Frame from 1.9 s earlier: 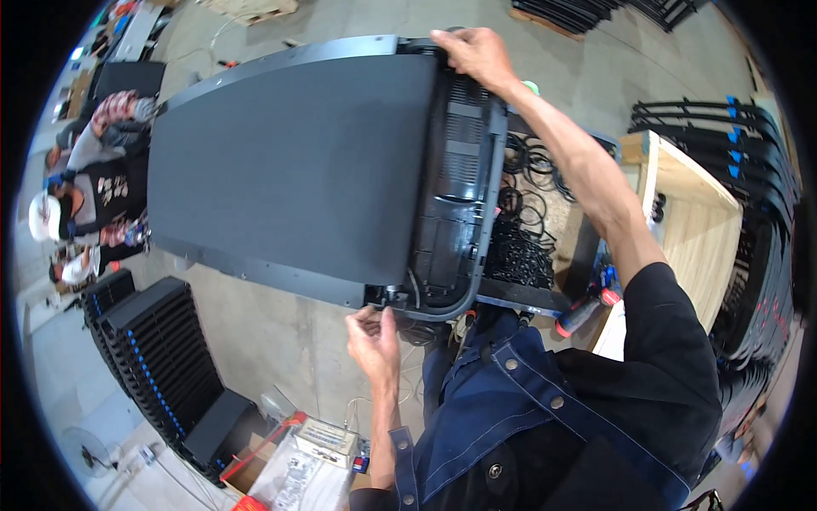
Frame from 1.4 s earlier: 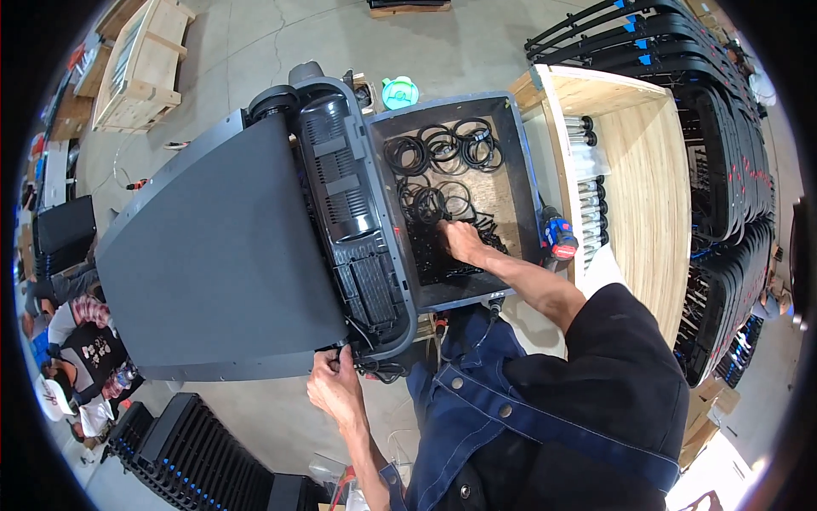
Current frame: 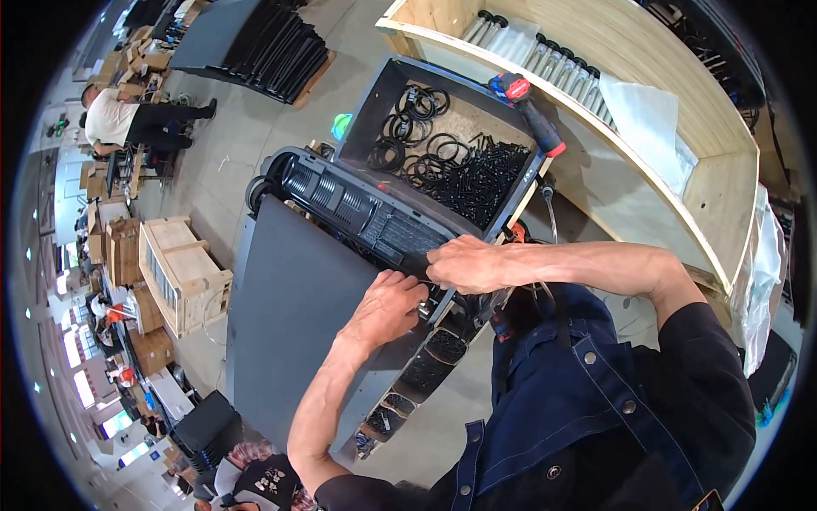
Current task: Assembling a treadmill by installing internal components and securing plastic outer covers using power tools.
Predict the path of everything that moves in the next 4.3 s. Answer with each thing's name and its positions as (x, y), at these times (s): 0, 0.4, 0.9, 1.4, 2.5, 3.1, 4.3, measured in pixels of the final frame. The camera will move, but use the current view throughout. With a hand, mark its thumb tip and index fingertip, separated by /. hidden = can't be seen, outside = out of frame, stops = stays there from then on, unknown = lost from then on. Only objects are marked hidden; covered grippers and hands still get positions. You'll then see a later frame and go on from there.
blue and red cordless drill with long bit: (521, 100) (521, 100) (521, 100) (511, 92) (540, 213) (521, 197) (546, 129)
left hand: (412, 316)/(420, 299) (421, 315)/(423, 298) (424, 311)/(420, 304) (423, 314)/(420, 305) (423, 316)/(420, 308) (416, 324)/(423, 301) (359, 360)/(336, 358)
right hand: (454, 282)/(449, 279) (450, 297)/(442, 292) (481, 208)/(477, 191) (514, 114)/(528, 97) (548, 243)/(532, 225) (538, 228)/(525, 217) (539, 162)/(529, 138)

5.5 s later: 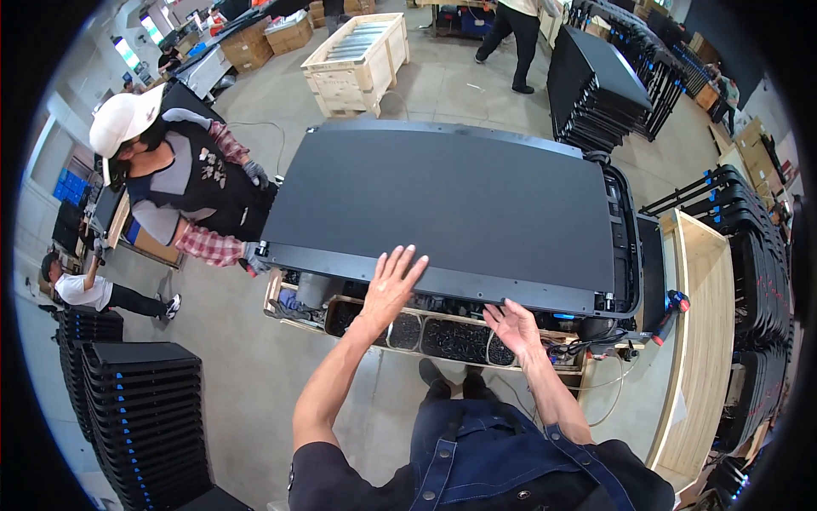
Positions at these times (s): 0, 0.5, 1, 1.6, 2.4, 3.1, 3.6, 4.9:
black treadmill deck: (447, 215) (491, 290) (488, 162) (518, 245) (488, 226) (478, 216) (497, 215) (497, 215)
blue and red cordless drill with short bit: (536, 375) (536, 375) (536, 375) (536, 375) (536, 375) (533, 364) (529, 365) (576, 353)
left hand: (410, 294)/(422, 258) (337, 303)/(356, 281) (368, 15)/(356, 4) (425, 117)/(415, 124) (374, 246)/(369, 240) (375, 244)/(370, 237) (488, 364)/(489, 354) (514, 338)/(519, 338)
right hand: (507, 304)/(503, 299) (616, 405)/(608, 330) (536, 241)/(527, 229) (535, 324)/(524, 315) (511, 323)/(511, 319) (522, 375)/(546, 364) (526, 381)/(546, 365) (574, 375)/(568, 351)

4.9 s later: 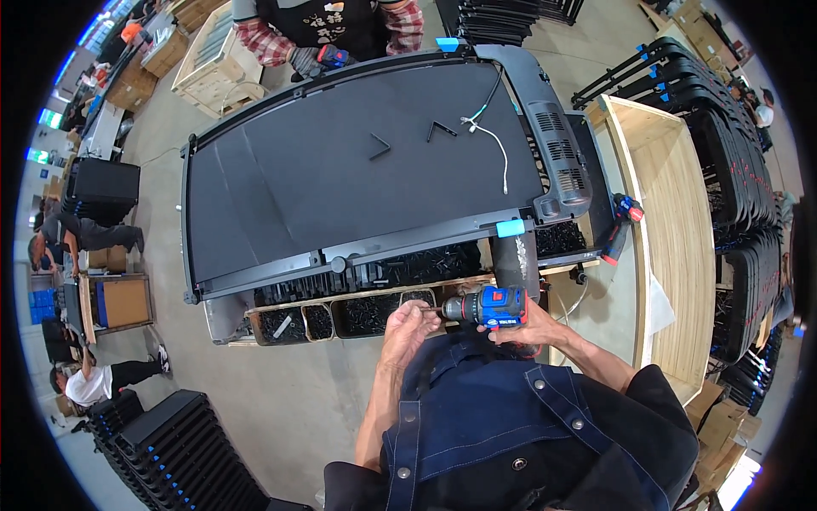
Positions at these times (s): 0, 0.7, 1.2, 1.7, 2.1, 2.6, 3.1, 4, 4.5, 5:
blue and red cordless drill with short bit: (495, 308) (504, 270) (531, 272) (543, 275) (547, 252) (519, 222) (511, 227) (541, 257) (525, 313) (514, 312)
small black L-shaped bracket: (382, 146) (382, 146) (388, 158) (464, 218) (475, 215) hidden hidden (475, 217) stops
left hand: (416, 307)/(425, 304) (387, 196)/(403, 200) (379, 158)/(374, 157) (450, 225)/(442, 225) (469, 215)/(473, 204) (467, 215)/(474, 204) (469, 215)/(475, 204) (429, 313)/(424, 303) (424, 320)/(421, 316) (423, 308)/(425, 311)
right hand: (493, 338)/(484, 309) (488, 300)/(485, 272) (517, 295)/(518, 270) (528, 295)/(531, 272) (544, 279)/(544, 256) (545, 240)/(549, 232) (540, 237)/(536, 225) (563, 272)/(542, 242) (537, 332)/(536, 313) (517, 336)/(514, 312)

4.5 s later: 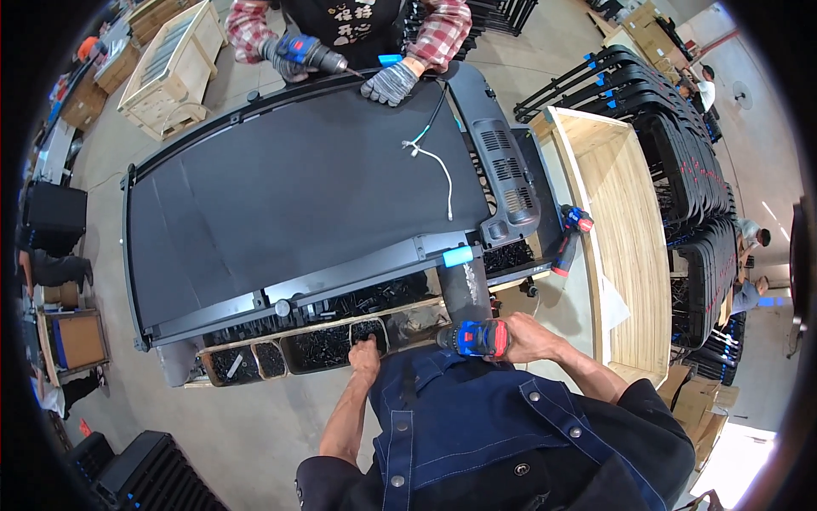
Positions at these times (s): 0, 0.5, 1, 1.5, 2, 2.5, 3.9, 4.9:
black treadmill deck: (325, 198) (325, 198) (325, 198) (325, 198) (325, 198) (325, 198) (325, 198) (302, 192)
blue and red cordless drill with short bit: (477, 339) (466, 340) (461, 334) (482, 325) (490, 272) (468, 258) (455, 346) (428, 325)
left hand: (374, 349)/(371, 345) (371, 340)/(374, 342) (378, 349)/(386, 340) (404, 328)/(407, 326) (431, 275)/(452, 279) (428, 269)/(449, 273) (415, 244)/(413, 241) (264, 325)/(251, 308)
right hand: (492, 357)/(488, 338) (472, 364)/(466, 340) (465, 366)/(454, 341) (477, 362)/(467, 341) (492, 307)/(488, 279) (486, 282)/(484, 263) (458, 372)/(462, 345) (388, 332)/(391, 320)

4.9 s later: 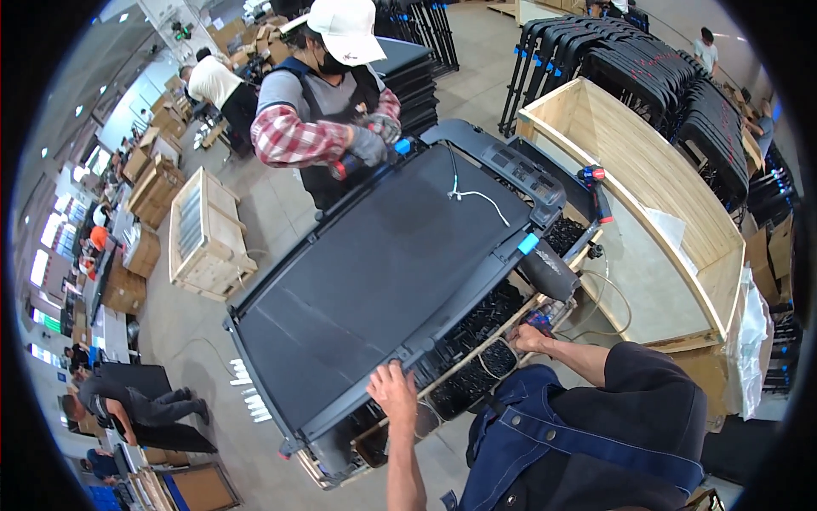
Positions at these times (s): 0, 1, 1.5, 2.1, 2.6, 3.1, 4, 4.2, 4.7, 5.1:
black treadmill deck: (389, 275) (398, 314) (342, 419) (304, 455) (239, 448) (244, 472) (186, 496) (171, 498) (190, 495) (190, 495)
left hand: (411, 375)/(396, 365) (388, 406)/(356, 395) outside unknown
right hand: (510, 346)/(507, 338) (439, 280)/(414, 286) (369, 300)/(345, 312) (316, 444)/(304, 446) (250, 452)/(249, 455) (209, 461)/(214, 462) (157, 458)/(161, 461) (168, 463)/(174, 462) outside outside

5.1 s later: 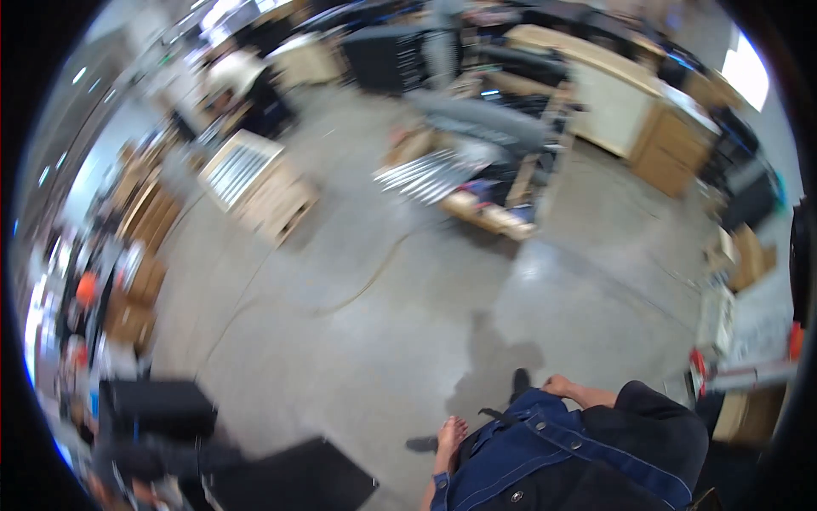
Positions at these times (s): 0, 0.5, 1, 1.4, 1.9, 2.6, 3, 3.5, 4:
flat black metal crossbar: hidden hidden hidden (515, 144) (507, 151) (500, 123) (555, 123) (602, 127) (557, 93)
open black treadmill frame: hidden hidden hidden hidden hidden (473, 75) (473, 75) (473, 75) (514, 99)
left hand: (453, 419)/(459, 418) (507, 320)/(506, 325) (534, 261)/(531, 268) (571, 298)/(571, 304) (604, 268)/(604, 274) (596, 252)/(598, 257) (575, 182)/(579, 189) (561, 123)/(562, 127) (544, 113)/(540, 125)
right hand: (541, 391)/(546, 392) (597, 344)/(594, 349) (596, 209)/(596, 213) (534, 155)/(530, 155) (521, 156)/(523, 153) (508, 124)/(511, 137) (586, 130)/(591, 139) (636, 129)/(641, 135) (596, 94)/(594, 97)

